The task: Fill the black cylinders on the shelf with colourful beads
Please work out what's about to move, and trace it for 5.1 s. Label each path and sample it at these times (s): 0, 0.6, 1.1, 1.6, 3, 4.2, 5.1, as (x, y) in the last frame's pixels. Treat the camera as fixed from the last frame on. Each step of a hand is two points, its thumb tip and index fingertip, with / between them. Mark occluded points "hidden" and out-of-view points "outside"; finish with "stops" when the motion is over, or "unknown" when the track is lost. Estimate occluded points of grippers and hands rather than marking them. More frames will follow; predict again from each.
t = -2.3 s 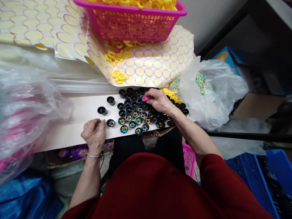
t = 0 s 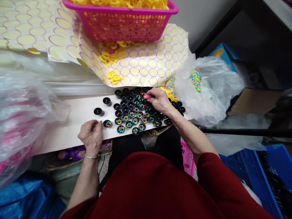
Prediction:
small pink scoop cap: (147, 96) (136, 102) (171, 85) hidden (130, 106) (151, 102) (139, 101)
left hand: (101, 122)/(97, 121) (100, 122)/(98, 122) (100, 122)/(98, 122) (100, 122)/(97, 122) (117, 113)/(119, 111) (128, 113)/(127, 115) (121, 106)/(122, 108)
right hand: (146, 98)/(145, 98) (137, 102)/(135, 105) (167, 87)/(167, 85) unknown

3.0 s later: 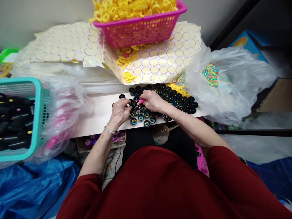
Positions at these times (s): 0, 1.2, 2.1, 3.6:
small pink scoop cap: (142, 101) (160, 94) (150, 95) (116, 108)
left hand: (131, 106)/(132, 105) (140, 107)/(139, 109) (134, 101)/(135, 103) (123, 105)/(119, 105)
right hand: (143, 101)/(140, 103) (158, 98)/(160, 95) (147, 98)/(148, 96) (137, 102)/(137, 100)

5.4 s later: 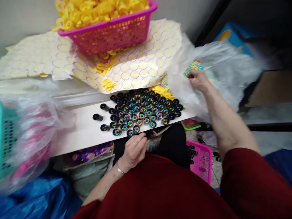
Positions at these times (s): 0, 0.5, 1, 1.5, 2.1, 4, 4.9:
small pink scoop cap: (190, 76) (171, 84) (117, 115) (115, 109) (114, 110) (200, 70) (188, 71)
black cylinder: (98, 117) (98, 117) (98, 117) (98, 117) (98, 117) hidden (122, 117)
left hand: (146, 142)/(149, 140) (129, 122)/(128, 121) (103, 125)/(101, 124) stops
right hand: (180, 79)/(187, 78) (166, 87)/(171, 83) (117, 116)/(116, 117) (117, 115)/(119, 117) (115, 117)/(118, 119) (191, 74)/(198, 69) (125, 112)/(125, 115)

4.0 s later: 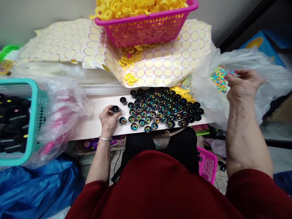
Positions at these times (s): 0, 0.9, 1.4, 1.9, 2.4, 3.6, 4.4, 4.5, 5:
small pink scoop cap: (232, 74) (220, 74) (213, 74) (213, 75) (213, 77) hidden hidden hidden (229, 79)
black cylinder: hidden (145, 112) (137, 109) (120, 112) stops
black cylinder: (124, 100) (124, 100) (124, 100) (124, 100) (124, 100) (130, 101) hidden hidden hidden
right hand: (219, 77)/(231, 73) (150, 107)/(148, 110) (205, 77)/(210, 73) (204, 79)/(209, 86) (205, 77)/(217, 72) (142, 89)/(141, 94) (207, 86)/(206, 88) (205, 84)/(204, 85) (218, 79)/(225, 77)

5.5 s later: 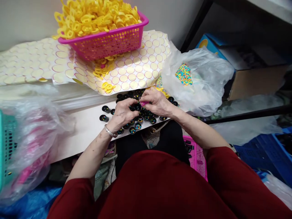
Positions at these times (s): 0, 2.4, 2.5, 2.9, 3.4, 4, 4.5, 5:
small pink scoop cap: (144, 103) hidden hidden (186, 78) (136, 97) (170, 90) (187, 87) (183, 79)
black cylinder: hidden (118, 98) (119, 98) (118, 97) (124, 102) (124, 102) (95, 111) (100, 108)
left hand: (137, 111)/(138, 104) (118, 103)/(118, 101) (119, 103)/(118, 102) (119, 102)/(118, 96) (125, 104)/(122, 92) (126, 104)/(123, 93) (96, 109)/(89, 102) (116, 102)/(115, 102)
right hand: (140, 104)/(138, 106) (181, 85)/(179, 87) unknown

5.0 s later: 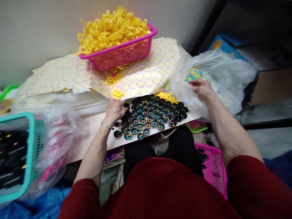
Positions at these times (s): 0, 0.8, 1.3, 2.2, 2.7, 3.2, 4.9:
small pink scoop cap: (193, 83) (150, 104) (148, 105) (196, 83) (151, 114) (149, 106) (186, 80)
black cylinder: (110, 114) (118, 109) stops
black cylinder: (126, 106) (139, 109) (140, 112) hidden hidden hidden hidden
black cylinder: hidden hidden hidden (140, 110) (143, 116) (134, 114) hidden
left hand: (125, 108)/(124, 108) (141, 112)/(142, 107) (142, 115)/(142, 112) (142, 112)/(143, 108) (143, 119)/(144, 108) (135, 117)/(135, 108) unknown
right hand: (186, 88)/(187, 85) (148, 105)/(146, 106) (149, 105)/(145, 106) (192, 83)/(194, 82) (149, 115)/(147, 116) (147, 107)/(143, 108) (183, 81)/(186, 80)

